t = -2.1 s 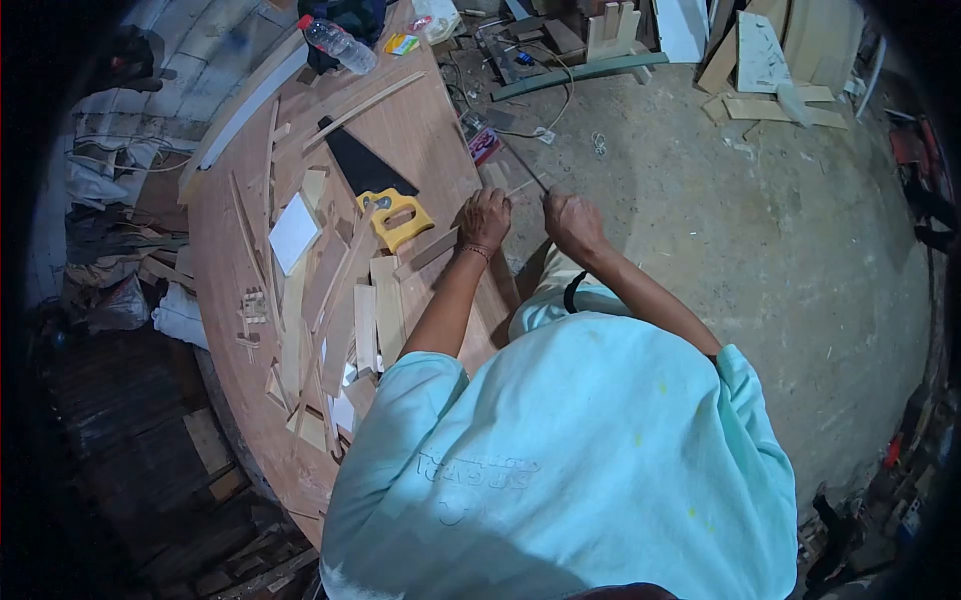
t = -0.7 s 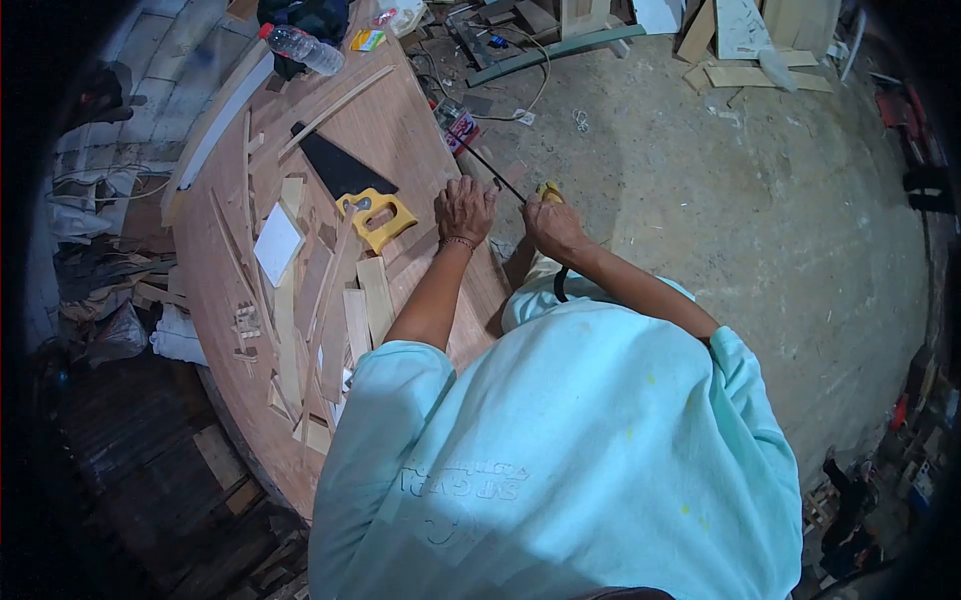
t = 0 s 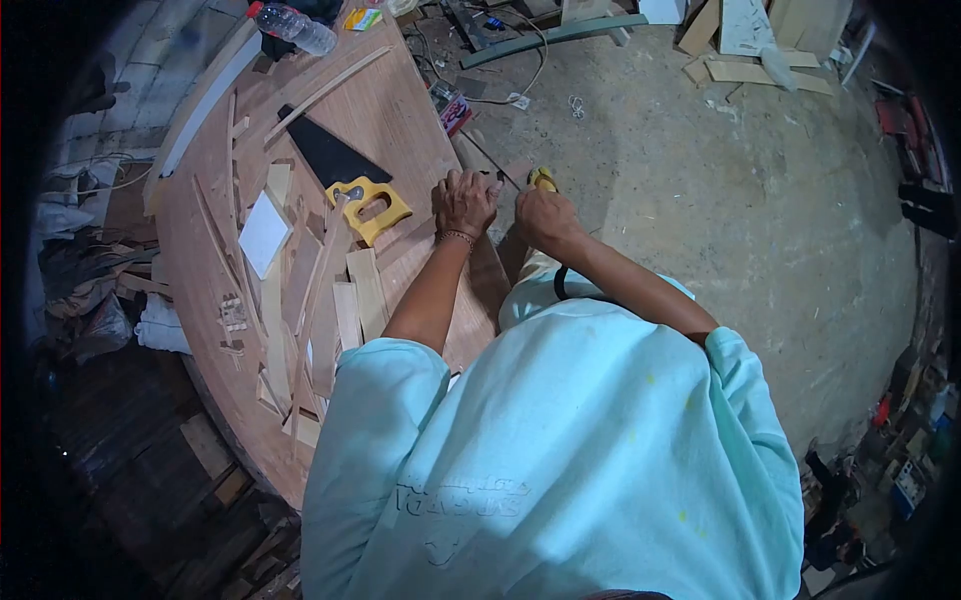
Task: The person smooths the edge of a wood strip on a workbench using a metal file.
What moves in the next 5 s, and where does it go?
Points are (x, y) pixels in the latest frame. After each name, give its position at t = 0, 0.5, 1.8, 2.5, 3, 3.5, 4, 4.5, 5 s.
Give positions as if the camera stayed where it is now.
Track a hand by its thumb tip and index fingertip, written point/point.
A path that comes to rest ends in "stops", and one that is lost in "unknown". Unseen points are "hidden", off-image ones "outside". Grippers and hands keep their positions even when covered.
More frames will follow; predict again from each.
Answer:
long dark metal file: (491, 160) (495, 160) (473, 158) (483, 166) (469, 154) (461, 154) (450, 144) (460, 154) (452, 148)
thin light wood strip: (473, 206) (476, 204) (450, 217) (453, 214) (459, 207) (457, 213) stops
left hand: (497, 184)/(480, 185) (497, 186)/(481, 183) (484, 195)/(474, 189) (480, 189)/(471, 186) (480, 194)/(475, 189) (493, 203)/(469, 183) (486, 187)/(478, 184) stops
right hand: (526, 210)/(529, 209) (523, 211)/(527, 208) (519, 207)/(527, 210) (528, 213)/(533, 214) (514, 204)/(523, 200) (510, 201)/(519, 200) (503, 193)/(511, 194) stops

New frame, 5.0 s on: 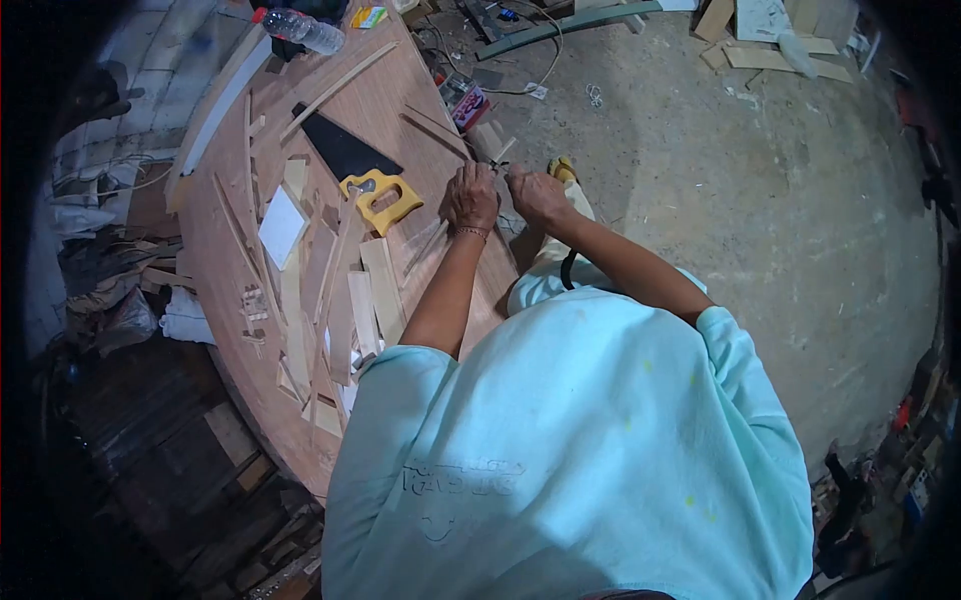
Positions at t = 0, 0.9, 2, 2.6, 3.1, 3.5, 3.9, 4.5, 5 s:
long dark metal file: (458, 138) (464, 142) (475, 147) (490, 120) (482, 112) (510, 93) (498, 96) (501, 103) (478, 128)
thin light wood strip: (459, 204) (457, 207) (473, 219) (491, 194) (503, 194) (494, 189) (470, 205) (463, 216) (455, 218)
left hand: (490, 175)/(484, 173) (488, 171)/(481, 171) (487, 213)/(467, 203) (493, 189)/(490, 188) (503, 195)/(501, 197) (508, 194)/(493, 184) (479, 194)/(474, 186) (481, 204)/(473, 195) (490, 191)/(486, 176)
right hand: (515, 182)/(522, 183) (523, 187)/(530, 187) (533, 193)/(547, 192) (531, 176)/(550, 182) (513, 173)/(531, 173) (531, 156)/(544, 165) (528, 163)/(542, 173) (535, 162)/(548, 172) (519, 175)/(532, 182)

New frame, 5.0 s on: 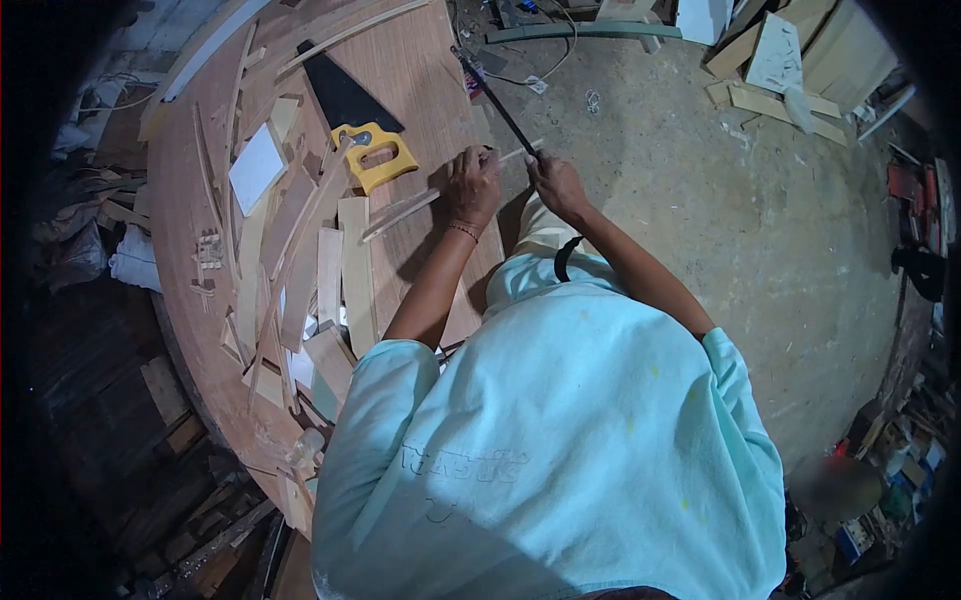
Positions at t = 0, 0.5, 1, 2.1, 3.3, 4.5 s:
long dark metal file: (497, 103) (488, 109) (478, 106) (478, 105) (503, 121) (505, 142)
right hand: (529, 159)/(536, 170) (533, 173)/(542, 173) (526, 172)/(534, 172) (518, 164)/(528, 167) (538, 184)/(549, 182) (540, 202)/(550, 199)

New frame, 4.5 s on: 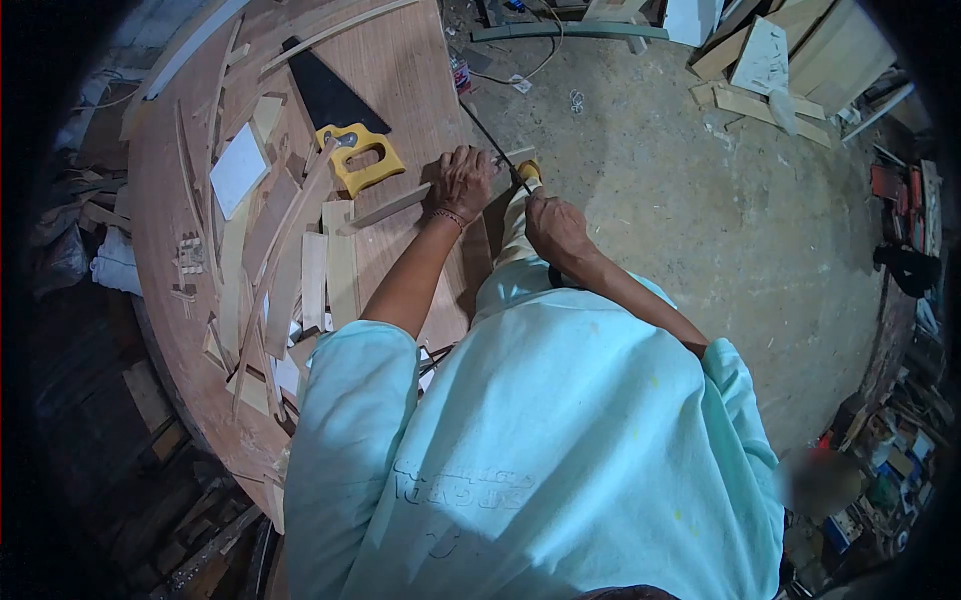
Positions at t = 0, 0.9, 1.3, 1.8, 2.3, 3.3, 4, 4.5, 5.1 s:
long dark metal file: (495, 145) (488, 131) (492, 137) (488, 140) (492, 141) (502, 142) (498, 137) (493, 133) (479, 119)
right hand: (530, 207)/(540, 204) (509, 187)/(516, 184) (515, 195)/(518, 194) (498, 175)/(503, 171) (505, 177)/(517, 173) (522, 186)/(528, 178) (527, 200)/(533, 181) (527, 193)/(531, 180) (501, 166)/(508, 159)

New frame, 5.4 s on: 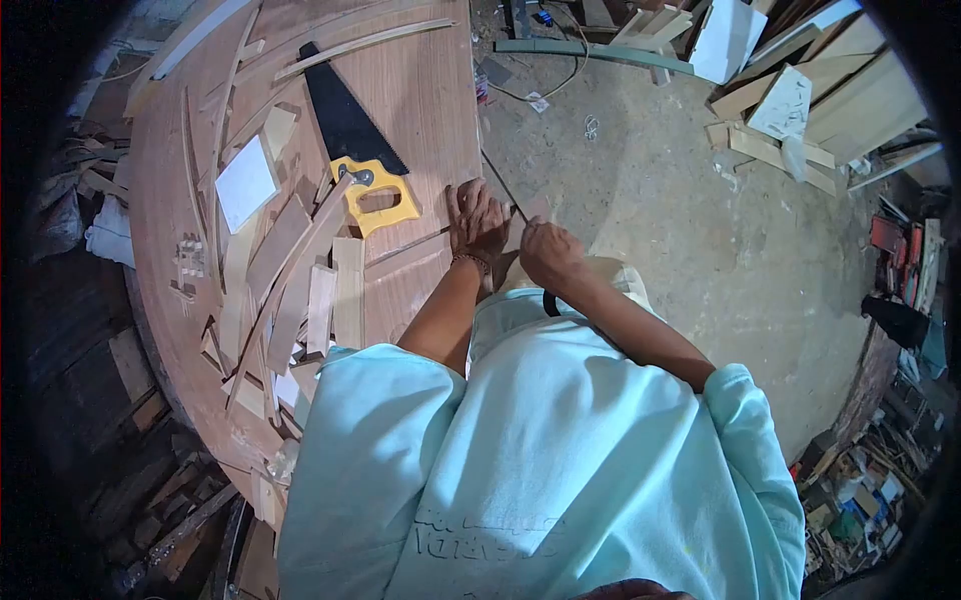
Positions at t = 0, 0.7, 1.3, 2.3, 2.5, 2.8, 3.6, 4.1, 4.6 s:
left hand: (507, 208)/(494, 205) (512, 213)/(496, 204) (506, 207)/(494, 205) (503, 207)/(495, 197) (499, 212)/(493, 199) (501, 218)/(491, 200) (487, 210)/(488, 192) (492, 214)/(490, 192) (500, 216)/(488, 196)
right hand: (533, 249)/(537, 224) (524, 230)/(527, 210) (525, 231)/(532, 215) (529, 226)/(535, 225) (529, 229)/(535, 227) (526, 230)/(532, 216) (531, 236)/(537, 231) (537, 247)/(542, 243) (543, 251)/(546, 245)

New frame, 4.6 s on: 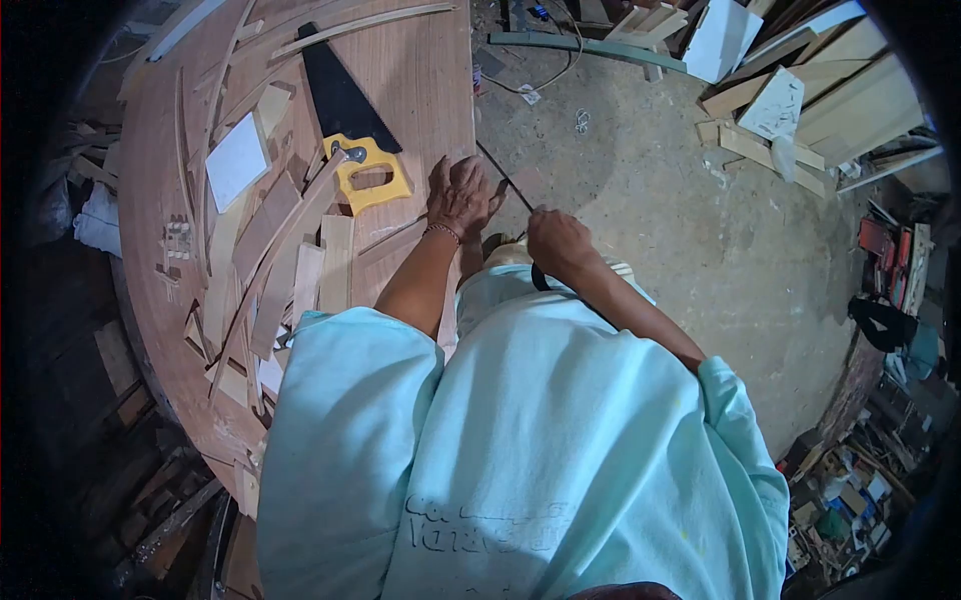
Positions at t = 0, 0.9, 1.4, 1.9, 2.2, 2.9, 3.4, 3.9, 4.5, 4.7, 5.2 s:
long dark metal file: (505, 175) (496, 163) (497, 161) (498, 165) (498, 159) (498, 164) (497, 166) (497, 160) (502, 144) (504, 141) (501, 158)
right hand: (535, 229)/(539, 225) (519, 209)/(526, 202) (515, 200)/(526, 202) (518, 203)/(527, 207) (519, 203)/(527, 208) (522, 203)/(530, 204) (518, 198)/(527, 202) (515, 198)/(526, 202) (530, 195)/(539, 198) (533, 196)/(543, 201) (528, 207)/(539, 211)

